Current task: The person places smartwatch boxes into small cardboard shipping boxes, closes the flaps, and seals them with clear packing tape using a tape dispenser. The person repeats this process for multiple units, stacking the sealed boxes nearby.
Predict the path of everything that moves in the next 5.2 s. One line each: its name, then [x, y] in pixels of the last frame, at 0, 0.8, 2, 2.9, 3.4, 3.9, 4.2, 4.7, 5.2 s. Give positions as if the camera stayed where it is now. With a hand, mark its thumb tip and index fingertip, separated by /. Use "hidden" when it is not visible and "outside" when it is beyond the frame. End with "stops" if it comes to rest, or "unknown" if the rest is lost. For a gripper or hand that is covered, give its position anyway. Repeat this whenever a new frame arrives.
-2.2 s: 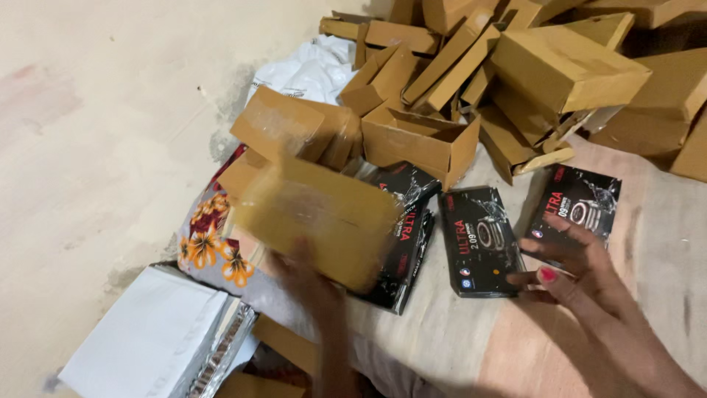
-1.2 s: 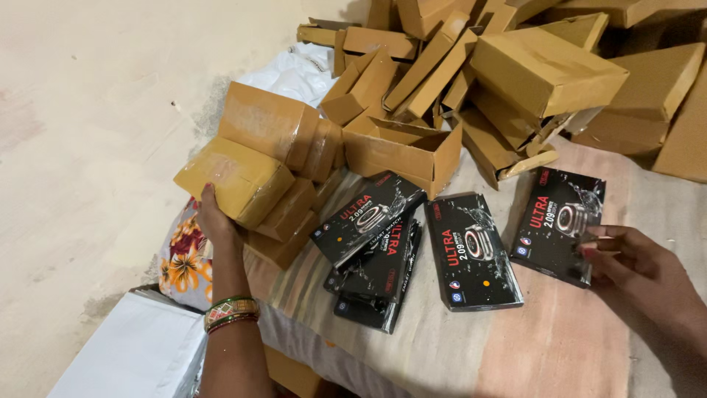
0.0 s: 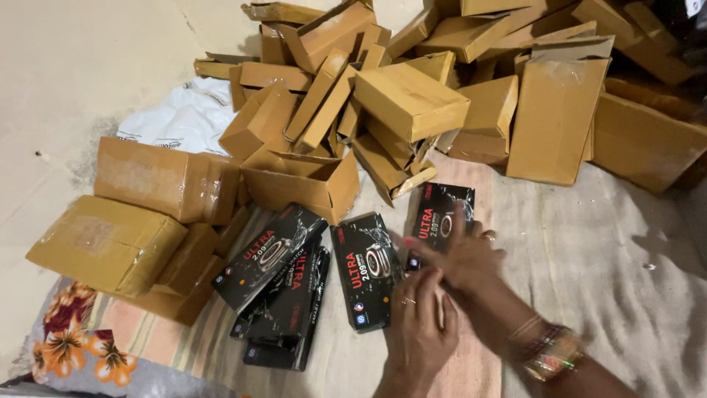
black Ultra smartwatch box: [441, 227] [565, 219] [554, 216] [562, 218] [597, 199] [576, 214] [553, 220] [581, 192] [550, 216]
left hand: [442, 296]/[432, 270] [527, 204]/[495, 184] [508, 225]/[510, 218] [534, 228]/[510, 192] [521, 224]/[511, 195] [516, 231]/[512, 204] [501, 219]/[513, 217] [462, 204]/[491, 193] [494, 214]/[498, 218]
right hand: [408, 249]/[463, 207] [608, 228]/[583, 226] [548, 254]/[565, 182] [554, 232]/[530, 217] [625, 193]/[551, 194] [581, 226]/[539, 215] [530, 262]/[544, 203] [546, 244]/[601, 165] [525, 279]/[557, 195]

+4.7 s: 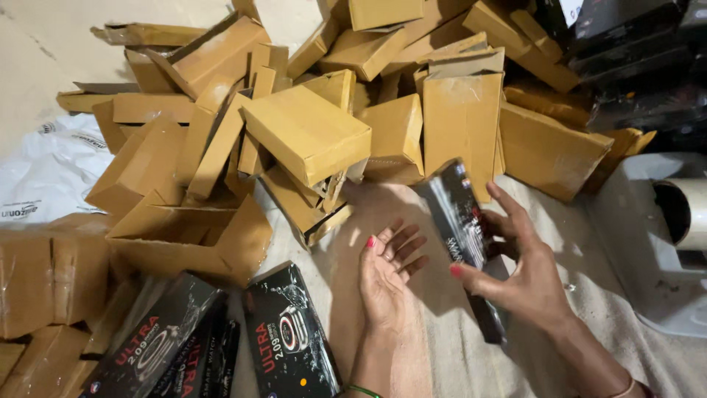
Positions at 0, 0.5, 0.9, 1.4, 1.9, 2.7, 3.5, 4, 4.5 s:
black Ultra smartwatch box: [466, 250] [442, 267] [448, 270] [446, 268] [425, 262] [340, 351] [580, 179] [486, 226] [556, 194]
small yellow-brown shipping box with foam lining: hidden hidden outside outside outside [474, 302] [496, 325] [510, 335] [508, 329]
left hand: [369, 241]/[401, 220] [406, 243]/[413, 243] [443, 256]/[431, 237] [429, 250]/[422, 237] [397, 241]/[398, 228] [283, 341]/[296, 318] [488, 318]/[504, 314] [491, 377]/[448, 322] [582, 378]/[492, 394]
right hand: [457, 276]/[498, 185] [442, 315]/[464, 214] [455, 272]/[460, 269] outside outside [524, 247]/[503, 216] [585, 212]/[561, 183] [510, 240]/[486, 219] [587, 201]/[555, 172]

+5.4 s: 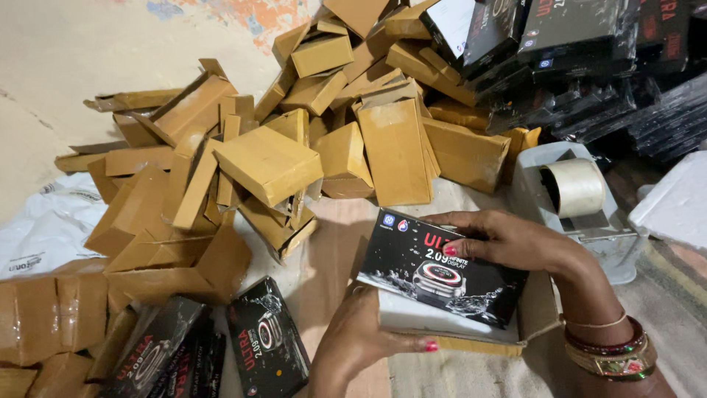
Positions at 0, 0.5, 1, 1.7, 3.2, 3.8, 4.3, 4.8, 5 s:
black Ultra smartwatch box: [444, 269] [449, 289] [446, 290] [446, 290] hidden hidden hidden hidden hidden
small yellow-brown shipping box with foam lining: [453, 315] [449, 306] [445, 306] [450, 293] [437, 298] [436, 299] [436, 298] [432, 297] [430, 294]
left hand: [431, 350]/[406, 294] [386, 287]/[377, 282] [384, 283]/[382, 274] [398, 293]/[398, 279] [422, 304]/[396, 272] [388, 297]/[371, 276] [440, 314]/[412, 287] [466, 326]/[427, 286] [463, 317]/[424, 281]
right hand: [450, 254]/[419, 222] [449, 268]/[420, 248] [458, 236]/[443, 228] [477, 237]/[492, 216] [465, 302]/[458, 245] [463, 285]/[454, 260] [461, 285]/[456, 266] [460, 278]/[464, 247] [458, 277]/[465, 245]

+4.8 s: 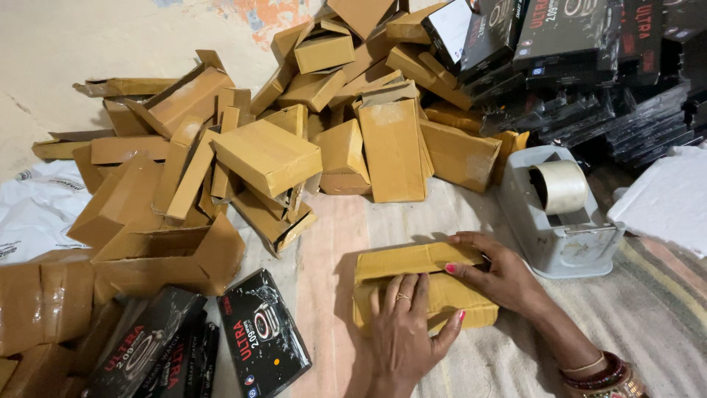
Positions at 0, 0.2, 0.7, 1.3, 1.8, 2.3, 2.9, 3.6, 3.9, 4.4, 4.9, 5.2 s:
small yellow-brown shipping box with foam lining: [424, 287] [422, 284] [423, 284] [422, 284] [423, 275] [418, 273] [415, 265] [419, 265] [414, 262] stops
strip of clear tape: hidden hidden hidden hidden hidden hidden [590, 229] [560, 271] [424, 244] [425, 243] hidden hidden
left hand: [458, 313]/[420, 276] [457, 303]/[418, 270] [428, 280]/[423, 284] [457, 299]/[416, 251] [463, 312]/[416, 244] [469, 304]/[439, 242] [467, 294]/[432, 235] [441, 294]/[414, 246] [440, 306]/[407, 246] [437, 304]/[402, 241] [424, 314]/[393, 240] [414, 304]/[392, 239]
right hand: [451, 269]/[454, 240] [449, 268]/[455, 239] [448, 274]/[450, 251] [451, 271]/[450, 262] [465, 312]/[436, 251] [582, 227]/[605, 222] [617, 233]/[609, 235] [598, 283]/[597, 273] [446, 241]/[451, 235] [440, 243]/[455, 175] [408, 268]/[420, 228] [408, 289]/[407, 252]

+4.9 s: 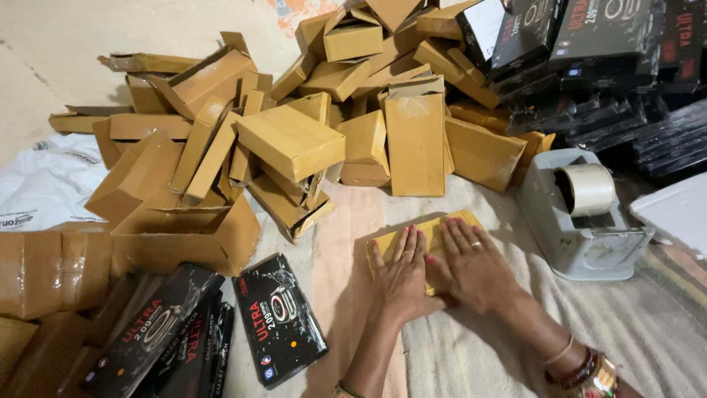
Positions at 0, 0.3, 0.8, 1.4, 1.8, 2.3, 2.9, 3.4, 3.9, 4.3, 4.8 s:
strip of clear tape: hidden hidden [610, 232] [616, 224] [619, 239] [498, 244] [403, 252] hidden hidden hidden hidden
left hand: [445, 307]/[416, 233] [435, 297]/[416, 232] [460, 305]/[418, 231] [462, 304]/[417, 230] [449, 301]/[392, 227] [427, 301]/[378, 231] [427, 302]/[380, 235] [403, 299]/[378, 230] [428, 306]/[377, 232] stops
right hand: [432, 261]/[444, 222] [433, 281]/[432, 244] [613, 247]/[635, 236] [633, 220]/[631, 230] [618, 260]/[620, 261] [550, 257]/[552, 260] [409, 265]/[423, 230] [411, 283]/[408, 259] [433, 259]/[449, 219] [551, 241]/[567, 225] [624, 224]/[619, 219]

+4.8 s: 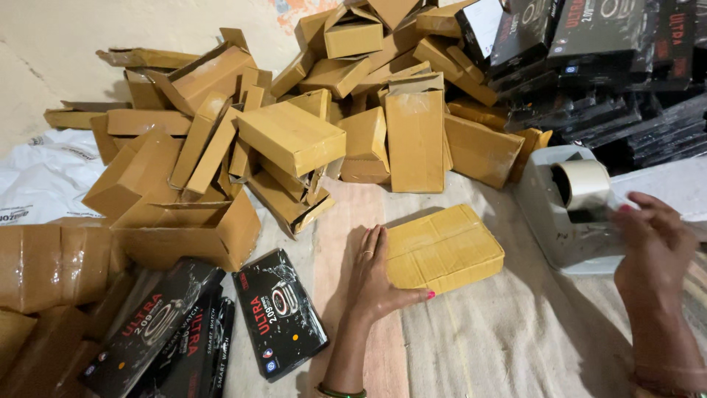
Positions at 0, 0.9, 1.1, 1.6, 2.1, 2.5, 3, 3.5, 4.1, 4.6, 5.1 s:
small yellow-brown shipping box with foam lining: [439, 253] [436, 251] [431, 248] [437, 248] [437, 252] [429, 259] [434, 254] [433, 275] [442, 285] [443, 287] [507, 265]
strip of clear tape: [611, 201] [489, 239] [399, 245] [380, 256] hidden hidden hidden hidden hidden hidden hidden
strip of clear tape: hidden hidden hidden hidden hidden hidden hidden hidden [606, 203] [626, 224] [628, 249]
left hand: [428, 295]/[378, 226] [411, 292]/[372, 222] [414, 296]/[370, 220] [412, 296]/[363, 221] [366, 242]/[357, 225] [386, 250]/[370, 233] [366, 247]/[363, 238] [394, 264]/[369, 242] [415, 266]/[384, 257] [417, 276]/[398, 264] [478, 244]/[453, 205]
right hand: [624, 213]/[619, 209] [521, 251]/[522, 247] [420, 247]/[416, 238] [384, 264]/[383, 188] [370, 256]/[384, 204] [432, 216]/[456, 190] [476, 212]/[478, 203] [489, 247]/[490, 240] [617, 204]/[614, 215] [631, 241]/[629, 249] [666, 266]/[670, 255]

